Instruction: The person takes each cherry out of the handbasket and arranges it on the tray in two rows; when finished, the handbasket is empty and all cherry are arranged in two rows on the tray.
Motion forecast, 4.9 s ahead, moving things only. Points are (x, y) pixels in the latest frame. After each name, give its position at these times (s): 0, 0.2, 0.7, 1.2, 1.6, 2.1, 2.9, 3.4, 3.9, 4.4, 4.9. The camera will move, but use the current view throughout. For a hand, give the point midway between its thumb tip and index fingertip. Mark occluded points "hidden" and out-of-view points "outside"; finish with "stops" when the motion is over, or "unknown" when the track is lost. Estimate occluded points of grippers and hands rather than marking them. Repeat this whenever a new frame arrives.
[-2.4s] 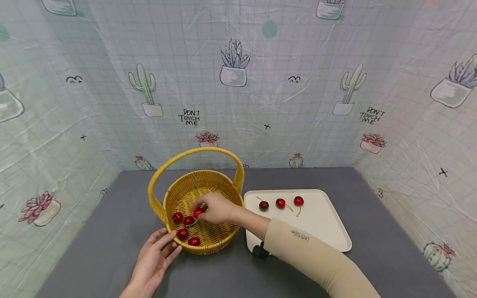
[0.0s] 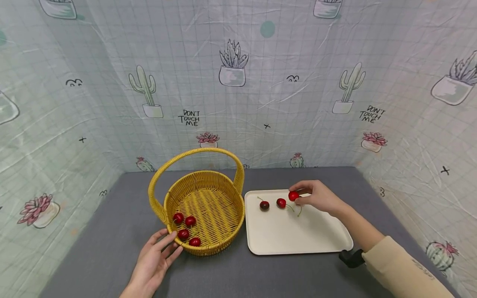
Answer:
red cherry: (294, 195) (300, 196) (315, 198) (319, 200) stops
right hand: (291, 198) (297, 197) (311, 199) (317, 202) (317, 202) (318, 200) (298, 193) (274, 200) (249, 206) (231, 211) (218, 219)

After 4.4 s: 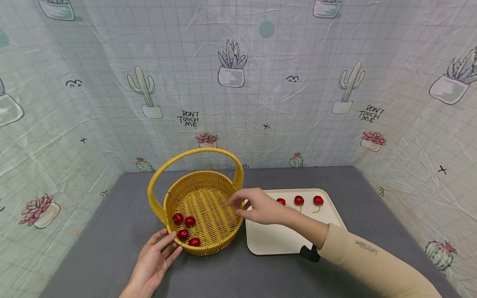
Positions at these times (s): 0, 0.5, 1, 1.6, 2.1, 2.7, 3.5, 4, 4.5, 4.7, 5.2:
red cherry: (190, 222) (190, 222) (190, 222) (190, 222) (188, 222) (188, 224) (196, 216) (213, 218) (232, 215) (240, 213) (259, 215)
right hand: (230, 211) (217, 219) (206, 226) (192, 223) (184, 222) (185, 225) (194, 219) (210, 220) (230, 218) (238, 216) (257, 219)

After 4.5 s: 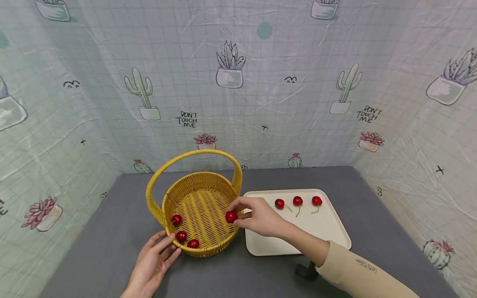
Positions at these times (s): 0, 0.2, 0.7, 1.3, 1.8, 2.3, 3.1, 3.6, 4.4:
red cherry: (231, 217) (238, 214) (258, 217) (267, 226) stops
right hand: (229, 220) (237, 217) (256, 220) (265, 229) (264, 230) (263, 228) (247, 217) (221, 220) (188, 221)

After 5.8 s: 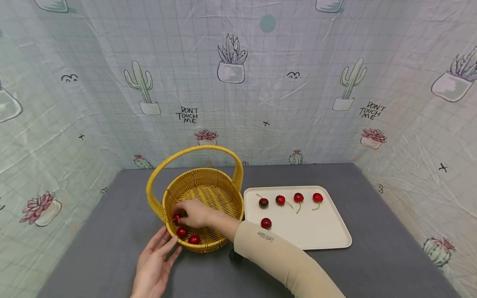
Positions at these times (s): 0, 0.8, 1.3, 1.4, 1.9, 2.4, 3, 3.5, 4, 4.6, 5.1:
red cherry: (177, 218) (188, 209) (206, 206) (209, 205) (226, 204) (249, 202) (278, 214) (284, 220) (287, 222) stops
right hand: (173, 219) (184, 212) (202, 209) (204, 208) (224, 208) (245, 205) (274, 217) (280, 222) (282, 225) (281, 215) (250, 205)

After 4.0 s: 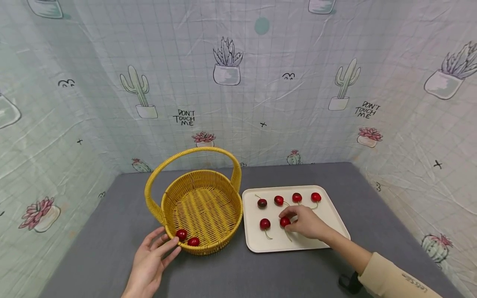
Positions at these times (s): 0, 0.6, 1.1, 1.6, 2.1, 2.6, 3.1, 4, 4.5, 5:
red cherry: (193, 242) (193, 242) (193, 242) (193, 242) (193, 242) (193, 242) (194, 242) (200, 223) (208, 212) (214, 208)
right hand: (281, 225) (279, 215) (248, 205) (221, 215) (207, 231) (193, 240) (189, 247) (196, 228) (201, 217) (209, 210)

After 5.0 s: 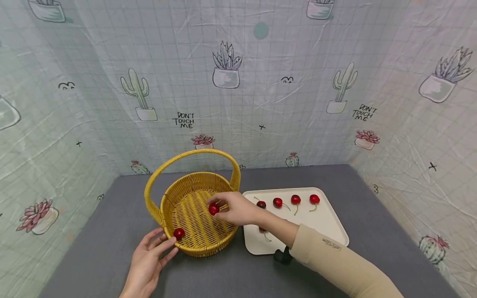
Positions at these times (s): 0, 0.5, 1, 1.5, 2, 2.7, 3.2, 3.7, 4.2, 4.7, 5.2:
red cherry: (214, 209) (226, 209) (246, 201) (263, 201) (283, 204) (300, 218) (302, 222) stops
right hand: (208, 212) (221, 213) (242, 205) (259, 205) (279, 207) (296, 220) (299, 226) (299, 225) (299, 220) (285, 207) (257, 205)

